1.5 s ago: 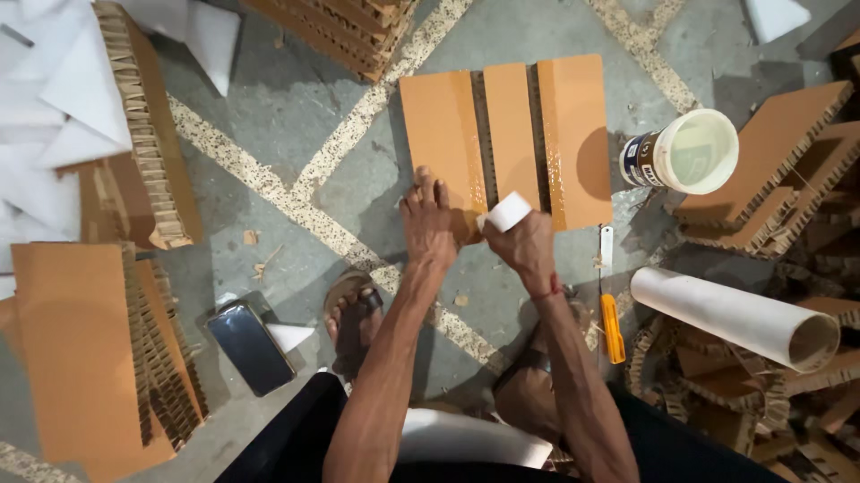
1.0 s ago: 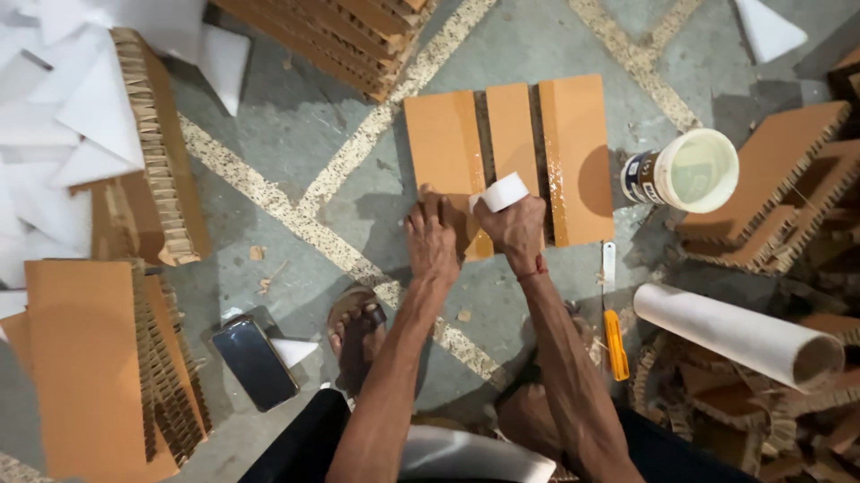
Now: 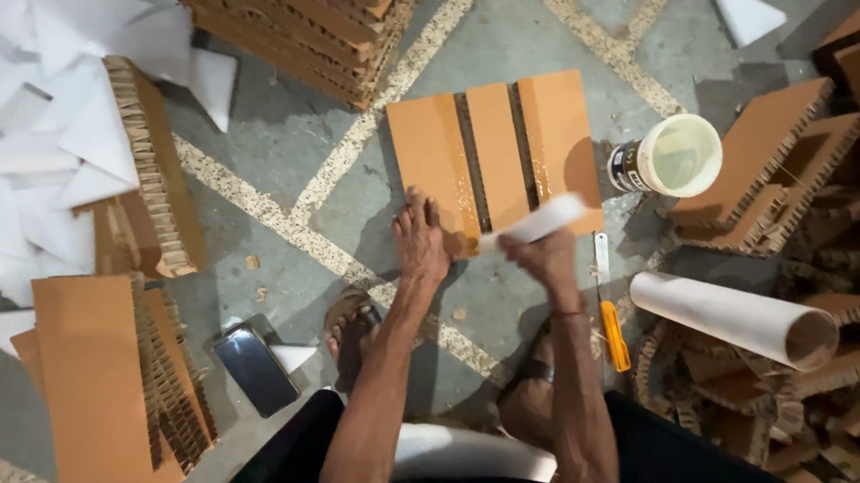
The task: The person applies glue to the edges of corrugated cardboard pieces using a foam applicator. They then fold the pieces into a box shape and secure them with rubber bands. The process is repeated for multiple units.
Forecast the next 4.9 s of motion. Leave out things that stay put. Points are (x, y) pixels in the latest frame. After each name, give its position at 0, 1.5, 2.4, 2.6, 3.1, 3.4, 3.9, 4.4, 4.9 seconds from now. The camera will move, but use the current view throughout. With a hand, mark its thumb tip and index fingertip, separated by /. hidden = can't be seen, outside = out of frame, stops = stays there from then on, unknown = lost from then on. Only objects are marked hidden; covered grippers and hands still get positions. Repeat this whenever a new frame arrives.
grooved honeycomb cardboard piece: (494, 161) (487, 165) (500, 177) (499, 175) (499, 179) (497, 179) (500, 180) (505, 172) (515, 178)
white foam applicator: (537, 223) (658, 226) stops
left hand: (449, 251)/(428, 197) (425, 215)/(371, 183) (471, 206)/(462, 143) (476, 208)/(465, 146) (480, 206)/(465, 146) (481, 209)/(466, 147) (480, 207)/(469, 148) (536, 194)/(472, 143) (541, 197)/(480, 147)
right hand: (504, 236)/(514, 231) (558, 211)/(588, 202) (521, 223)/(562, 170) (517, 218)/(552, 168) (510, 218)/(548, 173) (510, 221)/(549, 173) (493, 217)/(553, 176) (505, 206)/(567, 183) (714, 263)/(722, 261)

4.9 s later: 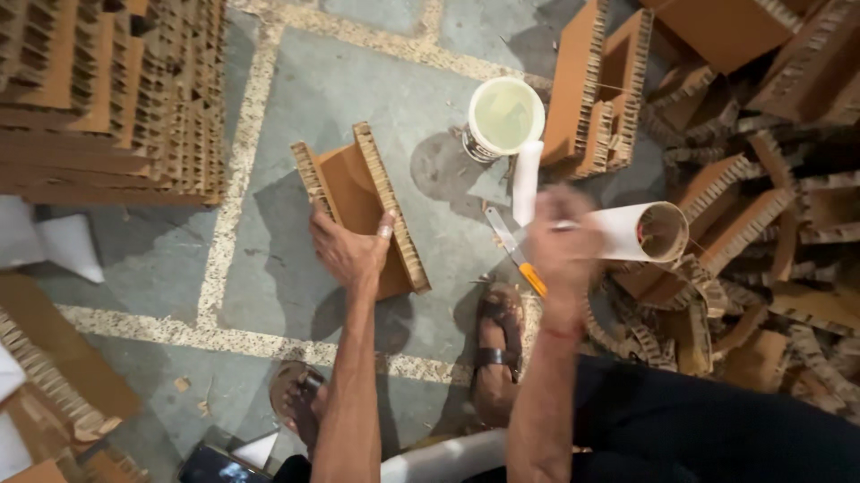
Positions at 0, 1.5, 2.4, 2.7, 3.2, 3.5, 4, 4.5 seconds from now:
white cardboard tube: (625, 233) (433, 26) (403, 56) stops
bunch of red rubber bands: hidden hidden (448, 197) (438, 240) (437, 241) (436, 241) (435, 246) (419, 247)
right hand: (542, 204)/(551, 198) (438, 18)/(448, 9) (447, 186)/(448, 189) (460, 246)/(453, 234) (446, 242)/(447, 235) (461, 244)/(463, 235) (456, 245)/(460, 238) (469, 250)/(475, 247)

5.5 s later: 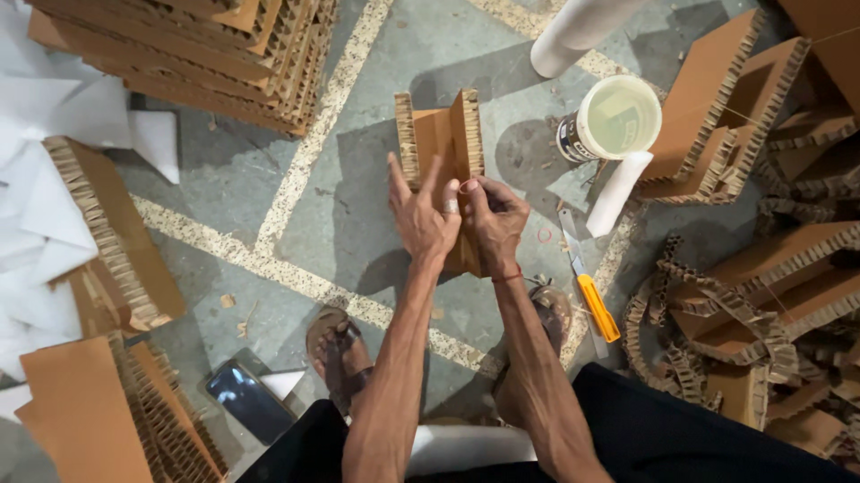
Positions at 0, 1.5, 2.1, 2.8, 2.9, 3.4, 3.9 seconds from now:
left hand: (456, 182)/(437, 154) (468, 166)/(399, 133) (424, 157)/(414, 133) stops
right hand: (473, 186)/(472, 181) (500, 194)/(507, 164) (490, 162)/(479, 151) (487, 156)/(474, 142) (487, 159)/(476, 144) stops

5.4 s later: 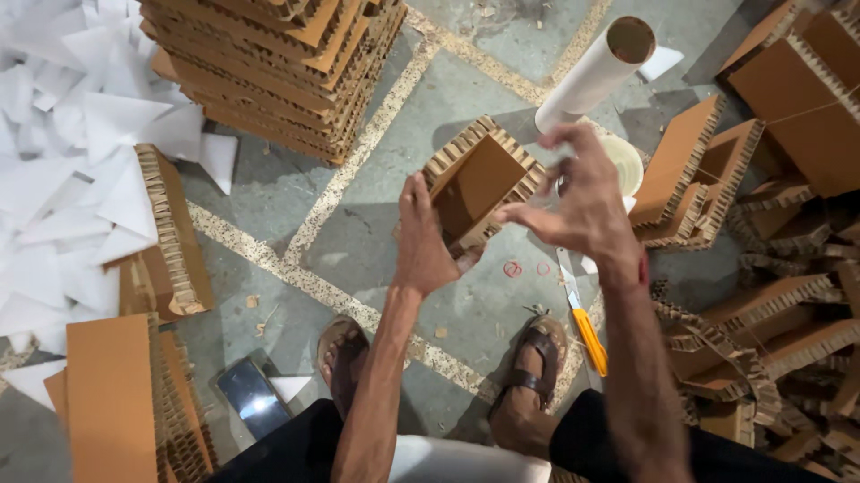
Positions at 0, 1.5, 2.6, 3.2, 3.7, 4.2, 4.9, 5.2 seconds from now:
grooved honeycomb cardboard piece: (477, 188) (477, 179) (486, 195) (486, 165) (463, 220) stops
single rubber band: hidden (467, 194) (448, 227) (457, 223) (464, 221) stops
left hand: (481, 243)/(414, 175) (478, 231)/(433, 181) (457, 252)/(422, 189) (434, 218)/(426, 187) (440, 240)/(404, 221) (456, 185)/(444, 151) stops
right hand: (503, 213)/(547, 148) (515, 222)/(531, 130) (446, 250)/(499, 199) (469, 229)/(489, 208) (480, 244)/(507, 204) (484, 164)/(514, 134) (487, 205)/(517, 181) (488, 219)/(516, 196)

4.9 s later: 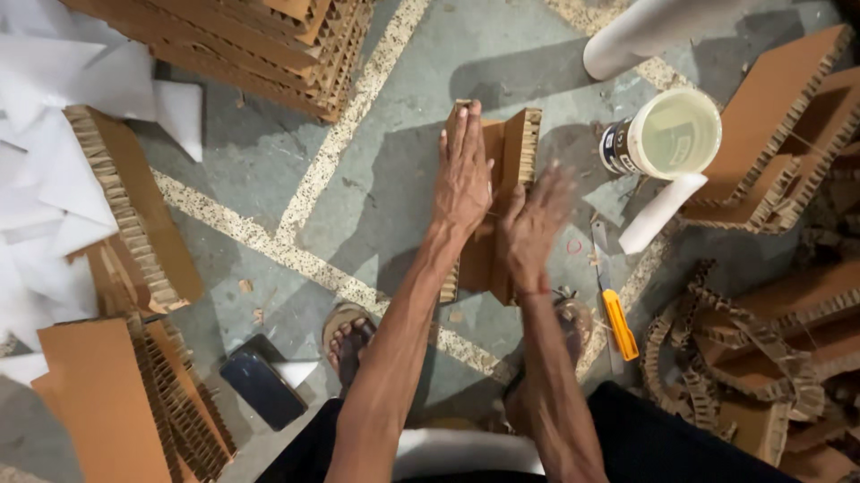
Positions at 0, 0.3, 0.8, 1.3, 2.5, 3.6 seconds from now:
grooved honeycomb cardboard piece: (488, 204) (487, 210) (489, 219) (489, 212) (553, 303) outside
left hand: (487, 160)/(473, 113) (483, 160)/(472, 112) (487, 157)/(473, 112) (485, 160)/(471, 113) (479, 259)/(443, 226) (705, 211)/(659, 78)
right hand: (519, 186)/(558, 158) (519, 204)/(555, 176) (512, 205)/(543, 176) (511, 205)/(541, 179) (528, 268)/(541, 261) (710, 253)/(698, 249)

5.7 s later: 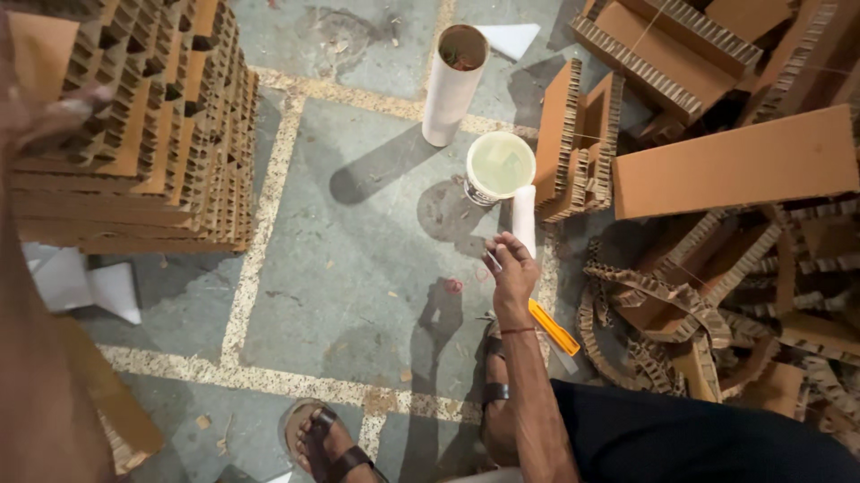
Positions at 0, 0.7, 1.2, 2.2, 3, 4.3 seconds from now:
white foam applicator: (524, 221) (524, 221) (524, 221) (536, 218) (504, 141) (493, 220)
grooved honeycomb cardboard piece: (40, 47) outside (41, 218) (330, 236) (352, 242) (356, 242)
left hand: (130, 102)/(46, 30) (105, 217)/(19, 159) (96, 333)/(51, 326) (315, 318)/(309, 303) (300, 306)/(293, 298) (305, 277)/(323, 282)
right hand: (501, 247)/(505, 236) (458, 260)/(456, 249) (405, 284)/(384, 269) (559, 230)/(536, 219) (485, 156)/(498, 145) (503, 208)/(498, 218)

